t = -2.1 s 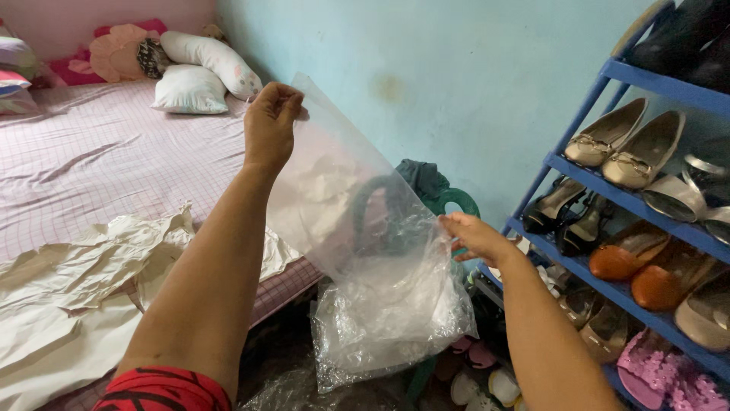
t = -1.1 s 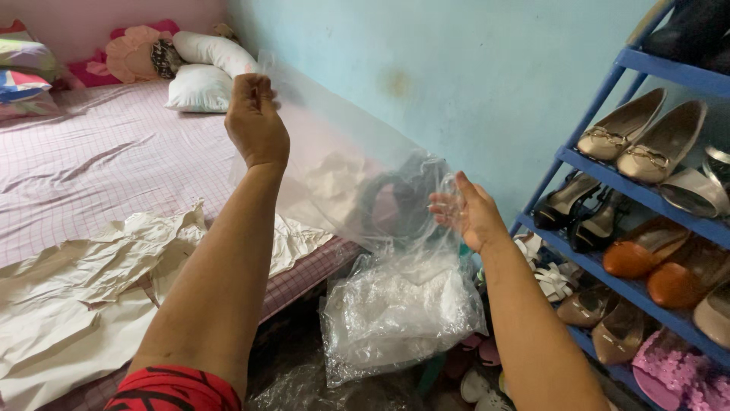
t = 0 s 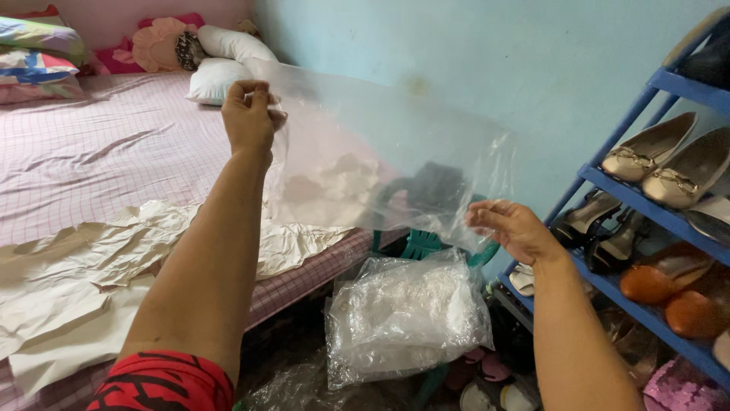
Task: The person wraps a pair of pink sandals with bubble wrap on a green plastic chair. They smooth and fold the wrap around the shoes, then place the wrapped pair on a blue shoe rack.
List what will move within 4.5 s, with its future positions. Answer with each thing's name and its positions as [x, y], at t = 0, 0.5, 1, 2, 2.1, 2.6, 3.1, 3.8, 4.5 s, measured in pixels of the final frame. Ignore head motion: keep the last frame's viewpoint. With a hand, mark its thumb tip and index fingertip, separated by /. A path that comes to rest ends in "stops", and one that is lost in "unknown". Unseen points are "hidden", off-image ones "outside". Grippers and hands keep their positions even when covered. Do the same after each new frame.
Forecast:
frosted clear plastic bag: [382, 154] [416, 139] [421, 184] [384, 214] [387, 220] [424, 232] [418, 301] [420, 303] [423, 315]
left hand: [264, 85]/[265, 86] [304, 175]/[312, 182] [329, 190]/[313, 209] [278, 179]/[277, 170] [280, 184]/[281, 178] [313, 218]/[309, 210] [353, 339]/[353, 335] [401, 308]/[385, 289] [385, 314]/[371, 302]
right hand: [481, 212]/[473, 209] [515, 173]/[509, 173] [508, 160]/[502, 152] [498, 206]/[501, 187] [504, 208]/[507, 190] [530, 221]/[534, 205] [512, 312]/[511, 301] [418, 305]/[425, 279] [380, 288]/[383, 279]

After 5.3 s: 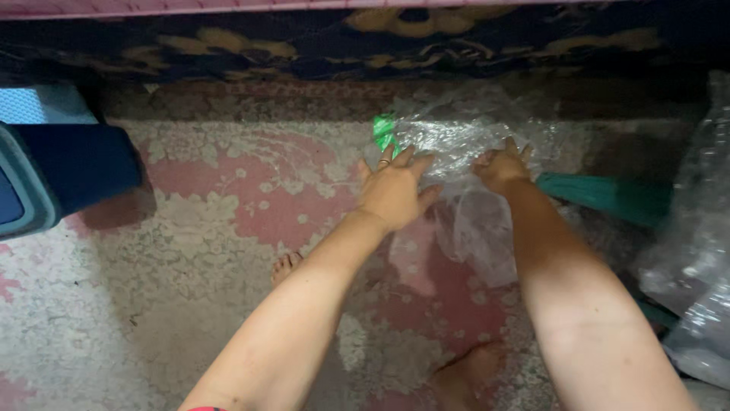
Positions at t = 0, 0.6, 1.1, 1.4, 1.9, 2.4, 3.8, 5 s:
crinkled clear plastic bag: [462, 139] [477, 192] hidden hidden hidden hidden hidden hidden
left hand: [438, 193]/[432, 156] [438, 149]/[427, 101] unknown
right hand: [473, 169]/[482, 163] [539, 143]/[523, 134] unknown

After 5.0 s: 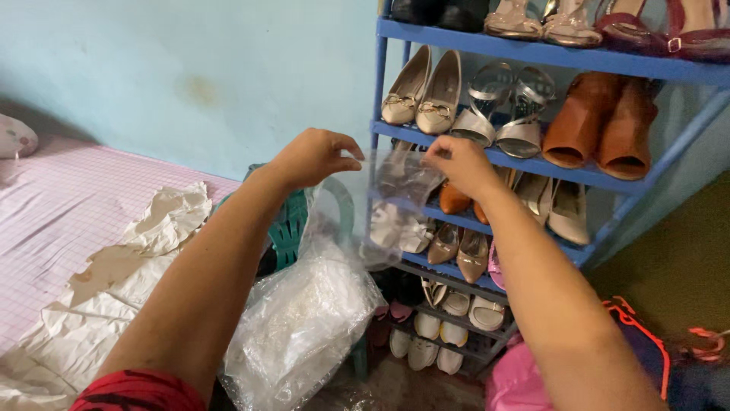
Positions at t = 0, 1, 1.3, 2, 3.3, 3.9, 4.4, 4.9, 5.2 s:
crinkled clear plastic bag: [371, 211] [336, 209] [331, 222] [281, 241] [296, 291] [304, 296] outside stops
left hand: [357, 168]/[359, 158] [284, 126]/[283, 130] [252, 153]/[251, 155] [216, 273]/[216, 266] [290, 292]/[266, 282] [294, 291]/[271, 283] [280, 288]/[266, 285] [224, 342]/[206, 334] outside
right hand: [427, 162]/[433, 159] [384, 193]/[383, 195] [405, 182]/[405, 178] [352, 222]/[354, 219] [281, 283]/[280, 257] [296, 281]/[300, 257] [295, 253]/[308, 252] [208, 330]/[209, 315] outside/[189, 399]

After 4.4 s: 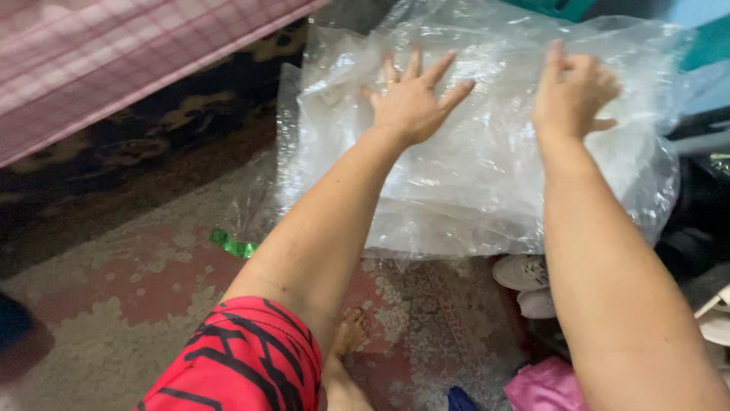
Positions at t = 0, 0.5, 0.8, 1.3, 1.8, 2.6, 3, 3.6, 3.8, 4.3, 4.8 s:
clear plastic bag with green strip: [251, 223] [251, 223] [251, 223] [275, 175] [199, 254] hidden hidden hidden hidden hidden hidden
left hand: [474, 90]/[452, 52] [322, 100]/[305, 46] [203, 162]/[188, 127] [230, 206]/[226, 186] [155, 189]/[152, 158] unknown
right hand: [552, 46]/[561, 66] [313, 40]/[336, 10] [206, 128]/[228, 108] [298, 191]/[305, 186] [250, 219]/[251, 221] unknown

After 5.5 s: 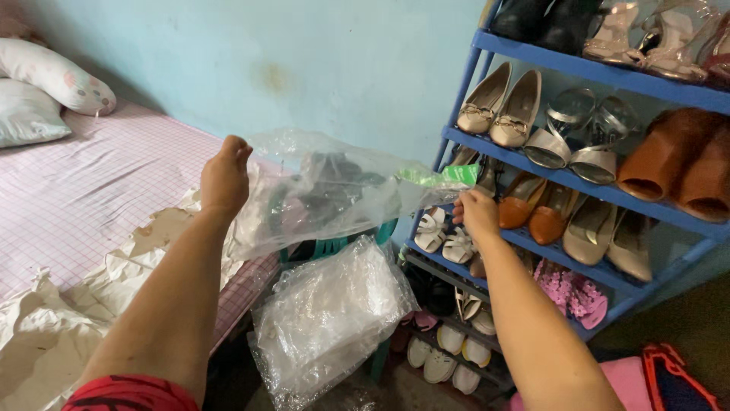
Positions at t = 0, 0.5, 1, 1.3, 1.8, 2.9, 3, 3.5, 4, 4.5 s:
clear plastic bag with green strip: [342, 192] [349, 201] [362, 219] [349, 234] [345, 243] [334, 215] [336, 217] [331, 227] [312, 227] [321, 230]
left hand: [248, 150]/[242, 150] [366, 170]/[341, 141] [328, 180]/[331, 176] [288, 191]/[292, 185] [250, 201]/[247, 194] [277, 227]/[262, 192] [268, 228]/[256, 192] [234, 259]/[234, 213] [209, 256]/[206, 214] [191, 253]/[196, 235]
right hand: [463, 190]/[457, 200] [418, 173]/[411, 181] [390, 208]/[398, 198] [417, 231]/[442, 215] [448, 227]/[451, 231] [430, 246]/[438, 244] [431, 252]/[434, 254] [446, 258]/[449, 259] [423, 253]/[418, 250] [454, 237]/[458, 241]

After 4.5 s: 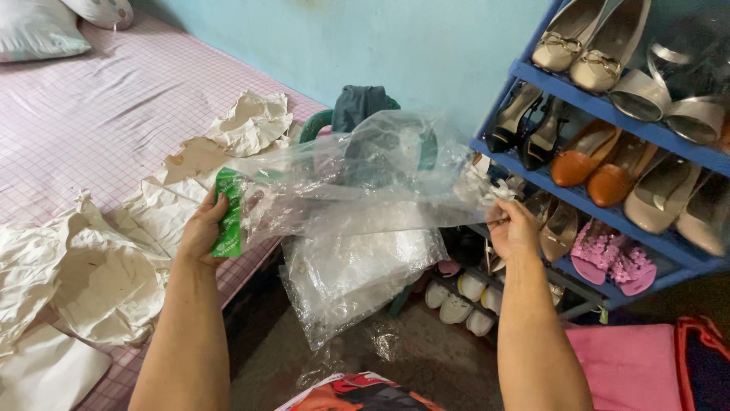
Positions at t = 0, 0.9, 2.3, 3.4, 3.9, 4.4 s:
clear plastic bag with green strip: [359, 180] [354, 192] [362, 222] [364, 233] [367, 240] [367, 240]
left hand: [224, 195]/[228, 175] [268, 248]/[265, 230] [354, 249]/[337, 231] [350, 248]/[335, 231] [359, 256]/[351, 240] [361, 354]/[353, 337]
right hand: [502, 200]/[506, 205] [464, 201]/[471, 189] [359, 245]/[361, 213] [363, 237]/[372, 216] [366, 263]/[361, 265] [365, 340]/[365, 339]

